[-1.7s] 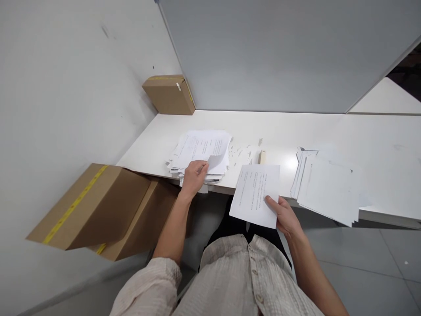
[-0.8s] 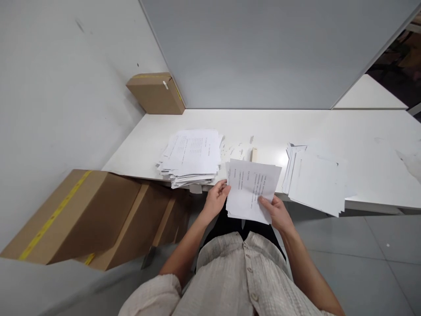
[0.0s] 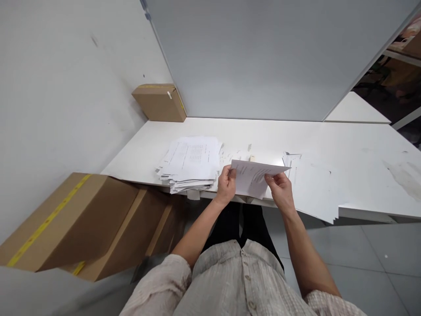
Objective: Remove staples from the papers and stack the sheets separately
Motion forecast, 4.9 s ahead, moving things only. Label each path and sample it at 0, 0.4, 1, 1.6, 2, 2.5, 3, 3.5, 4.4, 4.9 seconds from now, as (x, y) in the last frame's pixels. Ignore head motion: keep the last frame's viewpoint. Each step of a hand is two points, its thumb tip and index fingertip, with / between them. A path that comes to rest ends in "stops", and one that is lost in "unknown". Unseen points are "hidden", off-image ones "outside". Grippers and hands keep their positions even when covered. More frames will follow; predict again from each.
printed paper sheets: (254, 177) (257, 166) (255, 166) (258, 163) (268, 162) (262, 173) (259, 169) (258, 172) (264, 181) (259, 213)
left hand: (235, 171)/(236, 173) (235, 168)/(236, 167) (236, 166)/(237, 167) (234, 165)/(235, 162) (240, 176)/(239, 167) (235, 169)/(239, 167) (232, 171)/(234, 172) (232, 174)/(235, 171) (233, 174)/(233, 179) (243, 186)/(243, 192)
right hand: (266, 176)/(266, 170) (270, 168)/(270, 162) (267, 169)/(268, 163) (270, 168)/(271, 163) (275, 172)/(278, 166) (280, 176)/(280, 169) (277, 173)/(278, 169) (275, 175)/(275, 170) (286, 185)/(285, 179) (272, 214)/(269, 212)

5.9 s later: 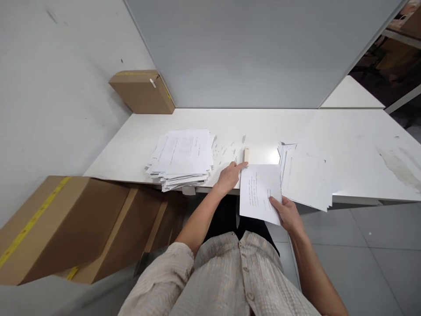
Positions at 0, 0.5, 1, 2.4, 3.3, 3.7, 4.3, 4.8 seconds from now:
printed paper sheets: (260, 193) (300, 180) hidden (306, 180) stops
paper sheets with printed table: (191, 151) (191, 151) (191, 151) (239, 190) (236, 190) (235, 188) (245, 183) (249, 170)
left hand: (236, 170)/(246, 163) (227, 177)/(232, 169) (203, 174)/(200, 168) (190, 169)/(191, 167) (203, 177)/(204, 177) (245, 208)/(244, 210) (220, 176)/(223, 173) (227, 169)/(231, 165)
right hand: (270, 197)/(268, 195) (309, 188)/(309, 185) unknown

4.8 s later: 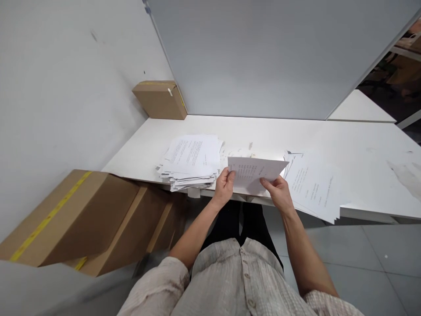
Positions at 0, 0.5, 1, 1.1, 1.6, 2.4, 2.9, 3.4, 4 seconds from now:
paper sheets with printed table: (255, 175) (271, 159) (263, 169) (262, 173) (258, 177) (264, 212) (269, 202) (268, 199) (315, 187)
left hand: (235, 172)/(238, 169) (236, 175)/(232, 165) (229, 171)/(232, 170) (228, 171)/(230, 175) (233, 175)/(231, 179) (246, 181)/(249, 181) (243, 173)/(248, 165) (240, 176)/(252, 168) (243, 177)/(247, 166)
right hand: (263, 178)/(263, 169) (272, 174)/(273, 165) (285, 182)/(286, 173) (282, 186)/(280, 178) (271, 189)/(271, 181) (274, 213)/(270, 214) (277, 205)/(273, 203) (276, 202)/(273, 200) (332, 191)/(339, 194)

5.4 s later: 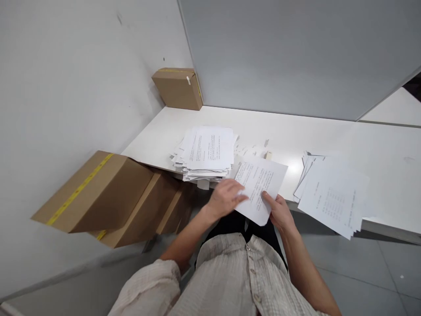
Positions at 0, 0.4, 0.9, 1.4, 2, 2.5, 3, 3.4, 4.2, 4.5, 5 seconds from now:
printed paper sheets: (259, 188) (260, 197) (258, 197) (256, 197) (250, 185) (256, 191) (271, 169) (271, 168) (271, 170) (272, 169) (270, 164)
left hand: (247, 198)/(245, 190) (227, 168)/(224, 161) (229, 168)/(225, 164) (225, 164)/(225, 168) (252, 205)/(254, 204) (240, 195)/(237, 192) (252, 170)/(254, 164) (254, 169)/(256, 165) (258, 170)/(259, 172) (255, 167)/(256, 168) (251, 161)/(254, 160)
right hand: (263, 191)/(259, 188) (268, 199)/(263, 195) (266, 200)/(261, 196) (265, 199)/(259, 195) (267, 189)/(255, 188) (268, 196)/(260, 191) (284, 177)/(279, 171) (284, 176)/(280, 168) (288, 180)/(285, 173) (283, 175)/(282, 169) (282, 169)/(278, 167)

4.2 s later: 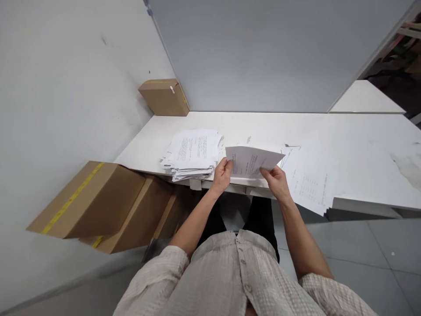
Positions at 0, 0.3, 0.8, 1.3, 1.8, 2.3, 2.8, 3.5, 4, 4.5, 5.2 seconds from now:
printed paper sheets: (251, 162) (249, 158) (246, 150) (243, 124) (239, 145) (241, 159) (255, 159) (262, 180) (265, 178) (266, 178) (306, 163)
left hand: (233, 161)/(236, 164) (232, 160)/(235, 161) (229, 155)/(233, 155) (221, 130)/(228, 140) (227, 153)/(217, 139) (230, 163)/(233, 161) (238, 145)/(239, 155) (243, 158)/(251, 155) (241, 158)/(252, 154) (239, 161)/(250, 154) (210, 161)/(207, 148)
right hand: (262, 168)/(260, 163) (259, 165)/(258, 160) (257, 160)/(255, 159) (269, 144)/(262, 147) (273, 152)/(265, 154) (269, 165)/(262, 167) (271, 169)/(268, 172) (273, 188)/(271, 189) (277, 185)/(275, 187) (281, 185)/(278, 186) (301, 163)/(309, 164)

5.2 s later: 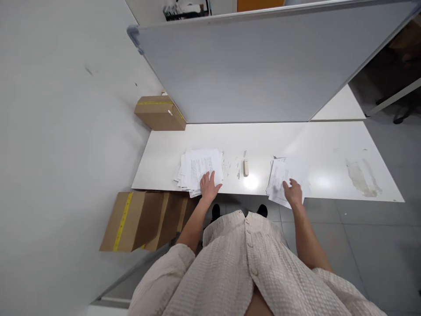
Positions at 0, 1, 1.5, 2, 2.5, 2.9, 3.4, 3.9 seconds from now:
printed paper sheets: (205, 167) (203, 169) (231, 178) (239, 180) (237, 179) (232, 179) (227, 180) (235, 178)
left hand: (220, 184)/(215, 173) (209, 182)/(207, 189) (219, 186)/(219, 184) (211, 183)/(213, 184) (206, 178)/(203, 186) (206, 179)/(203, 187) (236, 198)/(239, 197) (228, 178)/(229, 171)
right hand: (283, 182)/(289, 179) (230, 187)/(229, 185) (237, 179)/(235, 178) (246, 181)/(244, 179) (244, 180)/(242, 177) (238, 179)/(236, 176) (233, 177)/(230, 177) (251, 183)/(245, 180)

